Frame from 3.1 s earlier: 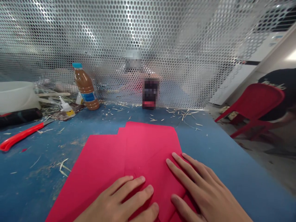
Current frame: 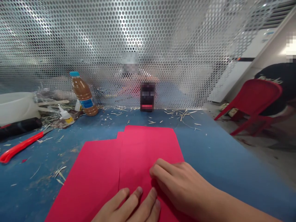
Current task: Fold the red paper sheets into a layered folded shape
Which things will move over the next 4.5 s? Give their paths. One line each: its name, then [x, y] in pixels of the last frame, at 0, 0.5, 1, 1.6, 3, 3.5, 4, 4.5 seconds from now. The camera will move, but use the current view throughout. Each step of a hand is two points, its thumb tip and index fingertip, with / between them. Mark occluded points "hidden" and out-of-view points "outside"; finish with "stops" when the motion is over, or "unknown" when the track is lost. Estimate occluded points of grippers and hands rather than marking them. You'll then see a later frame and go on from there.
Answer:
right hand: [163, 179]/[158, 185] [156, 149]/[149, 150] [149, 144]/[148, 148] [148, 144]/[148, 147] [154, 158]/[152, 163] [149, 145]/[148, 148] [148, 140]/[145, 142] [150, 144]/[146, 144]

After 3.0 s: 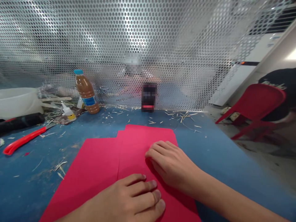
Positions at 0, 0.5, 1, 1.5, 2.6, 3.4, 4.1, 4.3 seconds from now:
creased red paper sheet: [138, 166] [137, 166] [137, 165] [137, 166] [139, 164] [137, 167] [141, 160] [144, 156]
left hand: [158, 220]/[167, 206] outside/[166, 207] outside/[166, 209] [152, 216]/[163, 204] [150, 205]/[156, 202] [127, 157]/[131, 157] [127, 151]/[123, 160] [129, 151]/[122, 161]
right hand: [152, 157]/[151, 161] [149, 144]/[148, 147] [148, 139]/[144, 141] [149, 144]/[145, 143] [155, 147]/[156, 156] [155, 167]/[145, 155] [159, 136]/[161, 139] [162, 131]/[165, 127]

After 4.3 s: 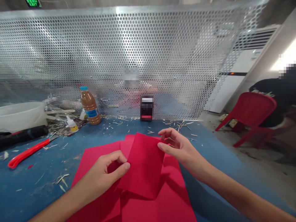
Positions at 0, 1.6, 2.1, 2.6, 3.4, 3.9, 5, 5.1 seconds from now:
creased red paper sheet: [142, 165] [140, 178] [139, 187] [143, 160] [145, 166] [145, 168] [155, 175] [155, 175]
left hand: [129, 161]/[122, 171] [128, 163]/[132, 151] unknown
right hand: [158, 141]/[161, 137] [156, 171]/[146, 161] [145, 180]/[144, 167] [152, 153]/[150, 148] [149, 153]/[149, 156] [148, 153]/[149, 155] [153, 172]/[150, 170] [153, 172]/[150, 170]

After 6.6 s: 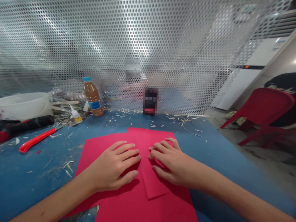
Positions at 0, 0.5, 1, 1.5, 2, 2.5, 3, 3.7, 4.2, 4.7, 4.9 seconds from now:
left hand: [137, 172]/[143, 159] [136, 160]/[139, 149] [139, 180]/[144, 173] [148, 212]/[146, 212] [145, 194]/[144, 196] [138, 168]/[139, 171] [138, 163]/[138, 167] [138, 146]/[137, 139] [138, 149]/[138, 153] [138, 189]/[139, 195] [142, 199]/[140, 205]
right hand: [154, 165]/[152, 164] [154, 165]/[153, 164] [154, 165]/[152, 163] [155, 165]/[153, 163] [153, 176]/[146, 173] [155, 161]/[154, 163] [155, 162]/[156, 165] stops

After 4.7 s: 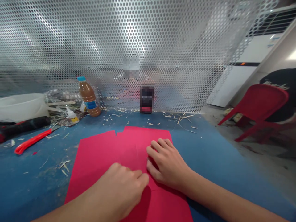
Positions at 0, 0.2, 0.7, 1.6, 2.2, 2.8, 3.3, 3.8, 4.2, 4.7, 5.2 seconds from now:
creased red paper sheet: [152, 164] [151, 165] [152, 164] [152, 164] [152, 164] [148, 173] [121, 167] [135, 161] [138, 163] [139, 152] [143, 168]
left hand: [133, 185]/[134, 191] [137, 194]/[135, 200] [135, 154]/[135, 155] [130, 170]/[135, 174] [136, 174]/[136, 178] [132, 151]/[131, 154] [129, 143]/[129, 137] [124, 132]/[127, 125] [121, 131]/[125, 128] [134, 147]/[143, 139] [128, 140]/[135, 133]
right hand: [150, 160]/[151, 160] [150, 160]/[151, 160] [149, 159]/[150, 159] [150, 160]/[151, 160] [149, 157]/[149, 141] [153, 141]/[149, 138] [145, 152]/[139, 141] [151, 151]/[142, 145] [151, 148]/[141, 141] [154, 135]/[154, 136] [161, 150]/[160, 148]

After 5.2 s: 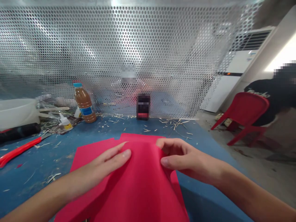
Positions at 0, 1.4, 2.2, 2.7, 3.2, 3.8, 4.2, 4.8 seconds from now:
creased red paper sheet: [141, 180] [140, 162] stops
left hand: [126, 149]/[132, 141] [133, 168]/[134, 151] [130, 168]/[132, 152] [129, 172]/[132, 153] [100, 143]/[100, 138] [100, 152]/[98, 144] [101, 152]/[97, 146] [99, 147]/[101, 141]
right hand: [160, 161]/[159, 158] [149, 166]/[141, 147] [149, 168]/[143, 148] [150, 167]/[143, 147] outside/[119, 181] [146, 158]/[140, 148] [166, 127]/[164, 131] [163, 129]/[163, 132]

